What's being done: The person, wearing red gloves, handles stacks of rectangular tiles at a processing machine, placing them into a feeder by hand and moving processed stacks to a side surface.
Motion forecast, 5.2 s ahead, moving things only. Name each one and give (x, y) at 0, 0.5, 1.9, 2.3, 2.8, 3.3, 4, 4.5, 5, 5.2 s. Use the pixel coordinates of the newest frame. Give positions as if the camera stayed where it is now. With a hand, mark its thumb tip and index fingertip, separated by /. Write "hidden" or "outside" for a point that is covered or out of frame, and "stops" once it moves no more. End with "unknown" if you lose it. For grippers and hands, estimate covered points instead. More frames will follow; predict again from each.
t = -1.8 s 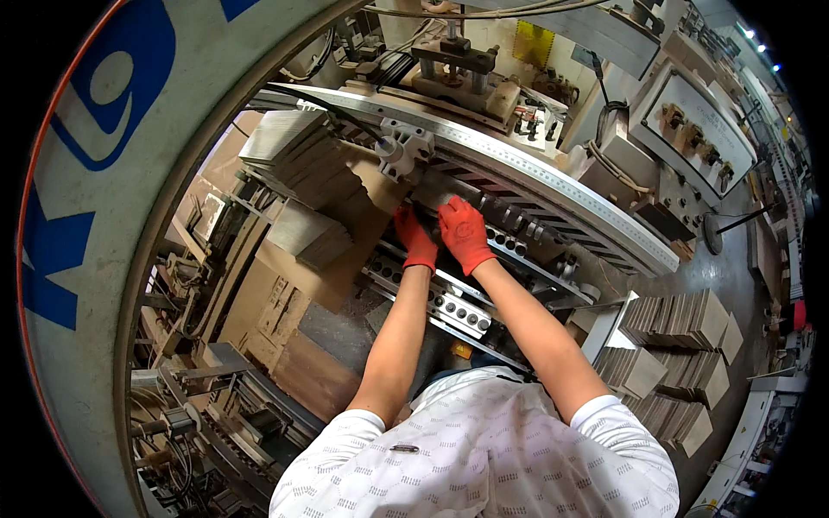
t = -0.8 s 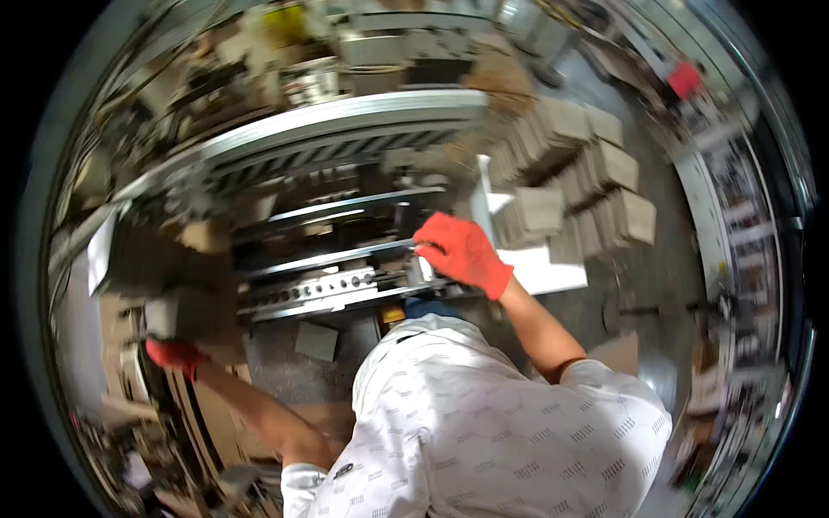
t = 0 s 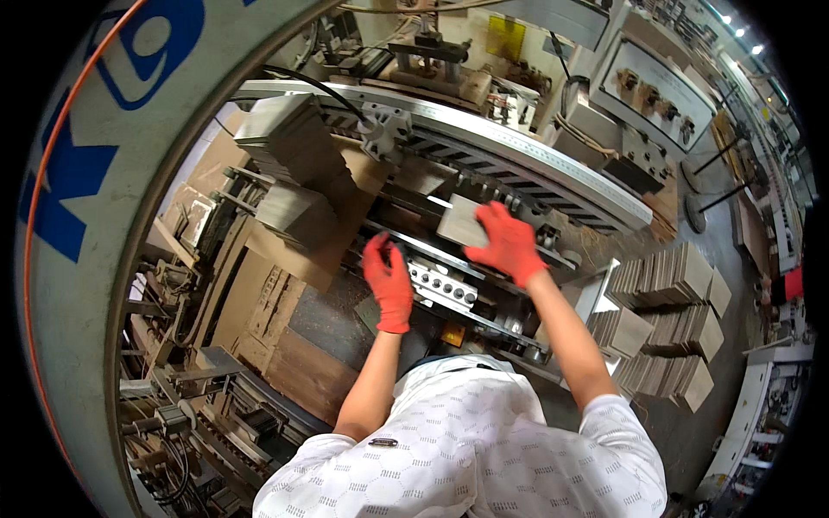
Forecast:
grey-beige rectangular tile: (422, 175) (422, 175) hidden hidden hidden hidden hidden hidden (421, 178) (404, 174)
grey-beige rectangular tile: (464, 221) (419, 192) (428, 170) (441, 171) (452, 172) (434, 173) (409, 175) (425, 184) stops
left hand: (394, 249)/(384, 234) (430, 203)/(413, 200) (441, 187)/(426, 192) (443, 188)/(433, 192) (447, 191)/(441, 194) (439, 192)/(437, 198) (422, 193)/(415, 197) (433, 192)/(428, 198) (408, 186)/(400, 179) (393, 179)/(394, 173)
right hand: (473, 252)/(483, 216) (427, 191)/(430, 178) (483, 323)/(485, 310) (489, 323)/(489, 311) (496, 325)/(499, 312) (493, 326)/(497, 315) (480, 334)/(483, 324) (485, 332)/(490, 322) (448, 246)/(450, 240) (422, 204)/(424, 189)

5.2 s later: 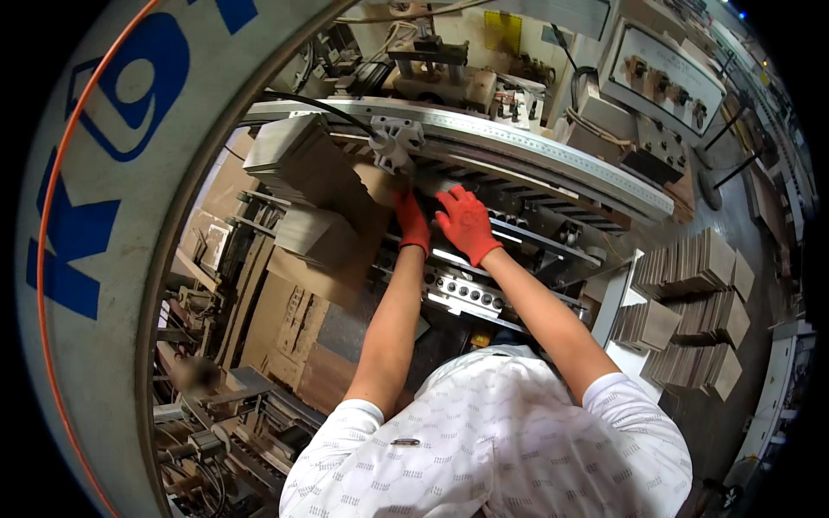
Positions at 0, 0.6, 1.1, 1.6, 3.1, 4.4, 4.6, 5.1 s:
grey-beige rectangular tile: (420, 184) (406, 228) (310, 222) (291, 214) (300, 225) stops
grey-beige rectangular tile: (442, 192) (434, 193) (430, 184) (426, 175) hidden hidden hidden hidden
grey-beige rectangular tile: (659, 325) (659, 325) (659, 325) (655, 327) (439, 185) stops
left hand: (409, 190)/(410, 183) (422, 226)/(414, 222) (267, 250)/(267, 241) (274, 226)/(267, 220) (444, 199)/(427, 205) (453, 200)/(438, 204) (455, 201)/(446, 206) (458, 198)/(442, 197)
right hand: (441, 215)/(441, 199) (440, 198)/(443, 191) (465, 258)/(467, 249) (648, 345)/(662, 317) (530, 306)/(530, 298) (513, 334)/(517, 320) (515, 333)/(522, 318) (516, 333)/(526, 317)

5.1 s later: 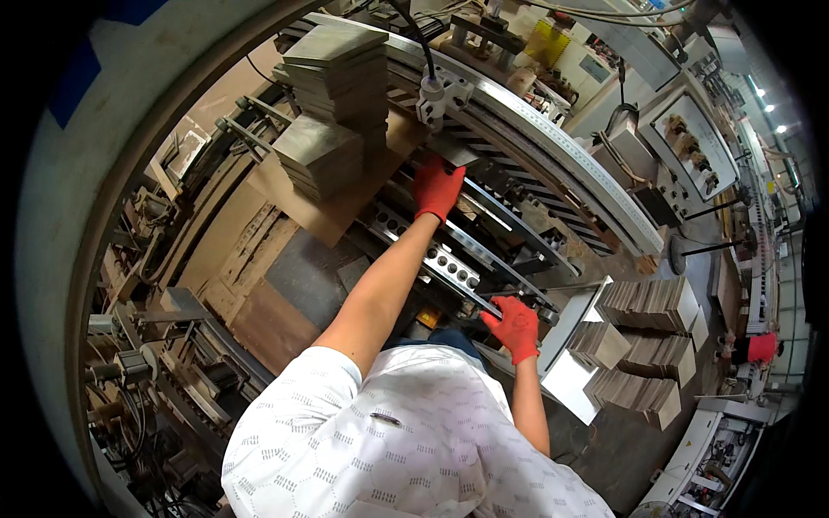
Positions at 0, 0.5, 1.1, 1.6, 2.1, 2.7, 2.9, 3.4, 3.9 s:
grey-beige rectangular tile: hidden hidden hidden hidden hidden (421, 151) (414, 171) (360, 174) (269, 141)
left hand: (461, 169)/(445, 163) (458, 166)/(423, 138) (450, 170)/(421, 144) (433, 165)/(413, 138) (430, 161)/(415, 139) (421, 157)/(419, 145) (427, 160)/(426, 155) (314, 188)/(311, 178) (238, 149)/(236, 143)
right hand: (482, 315)/(493, 302) (482, 314)/(493, 300) (479, 315)/(491, 302) (478, 316)/(488, 303) (479, 315)/(489, 299) (443, 175)/(451, 158) (449, 165)/(455, 156) (444, 169)/(447, 162) (549, 302)/(555, 297)

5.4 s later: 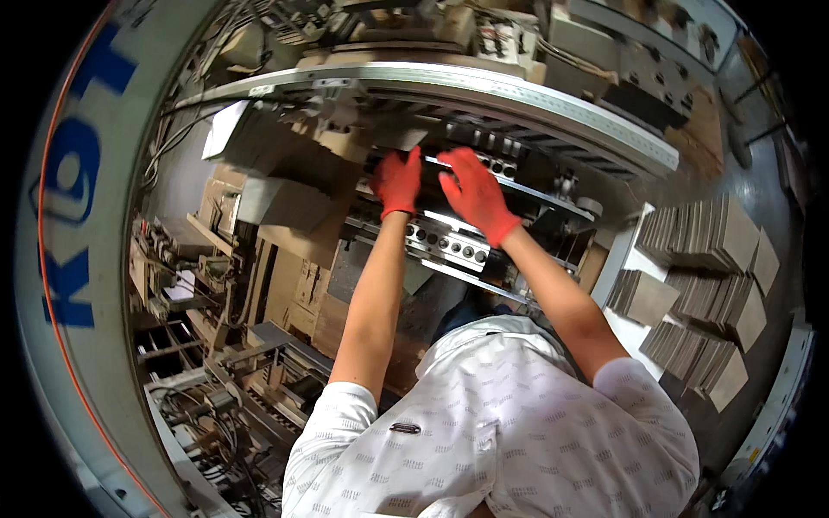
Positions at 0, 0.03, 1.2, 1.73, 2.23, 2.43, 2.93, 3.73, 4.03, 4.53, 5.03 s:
left hand: (418, 151)/(399, 157) (418, 149)/(399, 155) (420, 141)/(409, 144) (425, 143)/(419, 150) (426, 144)/(422, 150) (424, 144)/(422, 149) (423, 144)/(420, 150) (428, 146)/(425, 153) (422, 146)/(421, 151) (383, 137)/(395, 128) (391, 149)/(394, 147)
right hand: (443, 178)/(443, 162) (454, 195)/(454, 178) (487, 293)/(488, 277) (494, 290)/(502, 270) (496, 290)/(507, 268) (496, 288)/(508, 266) (494, 289)/(506, 266) (496, 291)/(507, 270) (492, 286)/(498, 269) (424, 170)/(423, 150) (411, 146)/(413, 140)

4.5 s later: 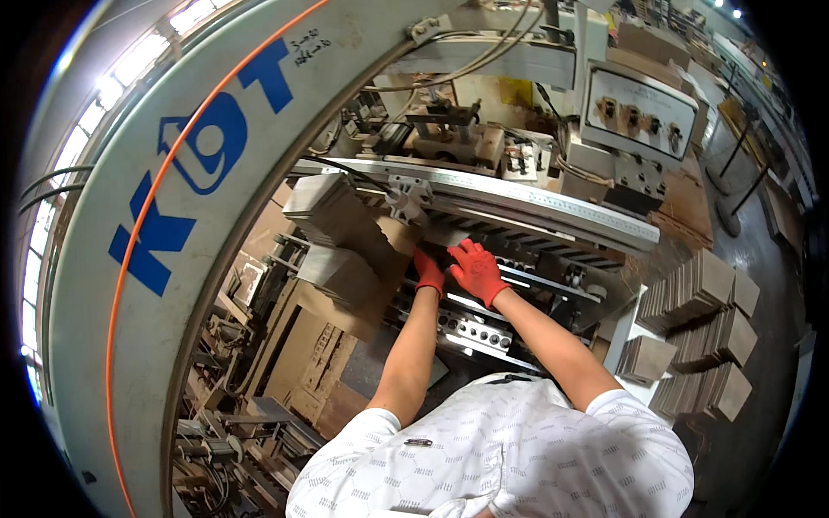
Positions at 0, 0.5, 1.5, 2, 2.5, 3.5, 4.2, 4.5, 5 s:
grey-beige rectangular tile: (426, 243) (420, 253) (301, 257) (312, 265) stops
grey-beige rectangular tile: (449, 240) (433, 233) (460, 233) hidden hidden hidden hidden hidden hidden
grey-beige rectangular tile: (654, 360) (654, 360) (650, 354) (595, 322) (440, 231) (451, 241) (438, 237) (443, 235) (444, 233)
left hand: (414, 242)/(422, 235) (422, 252)/(423, 251) (280, 271)/(280, 266) (301, 302)/(298, 299) (432, 312)/(428, 304) (456, 247)/(443, 258) (457, 247)/(445, 255) (459, 246)/(448, 250) (461, 244)/(452, 248)
right hand: (454, 270)/(453, 253) (442, 249)/(443, 244) (614, 365)/(623, 343) (594, 348)/(608, 318) (445, 251)/(450, 233) (517, 372)/(520, 358) (519, 369)/(522, 357) stops

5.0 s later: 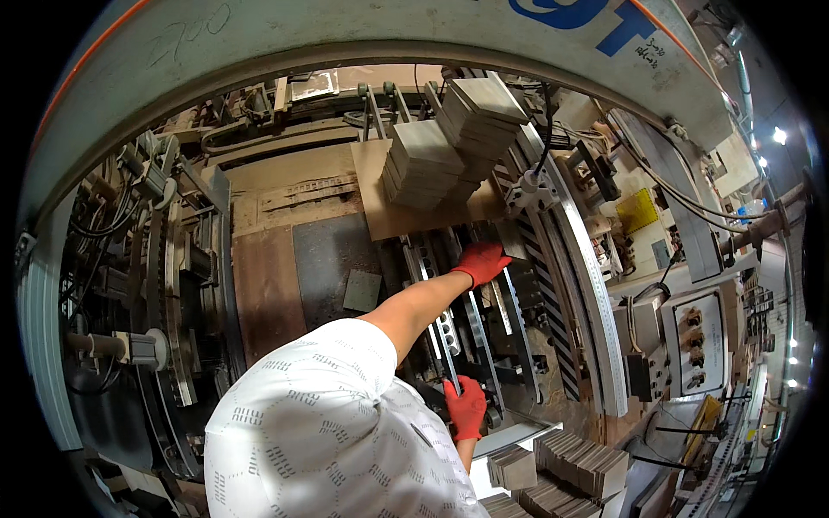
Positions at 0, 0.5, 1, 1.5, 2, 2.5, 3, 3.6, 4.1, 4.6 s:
grey-beige rectangular tile: hidden hidden hidden hidden hidden (492, 230) (485, 230) (456, 227) (408, 132) (426, 137)
left hand: (510, 262)/(499, 255) (509, 263)/(500, 258) (508, 263)/(499, 257) (504, 262)/(494, 258) (504, 262)/(494, 257) (488, 232)/(488, 219) (485, 228)/(490, 222) (406, 199)/(409, 197) (379, 109)/(386, 109) (381, 105)/(374, 98)
right hand: (446, 383)/(456, 380) (446, 384)/(459, 381) (446, 384)/(459, 381) (444, 385)/(456, 382) (478, 326)/(479, 324) (496, 259)/(503, 253) (499, 254)/(505, 253) (498, 252)/(503, 253) (485, 375)/(490, 376) (499, 482)/(521, 474)

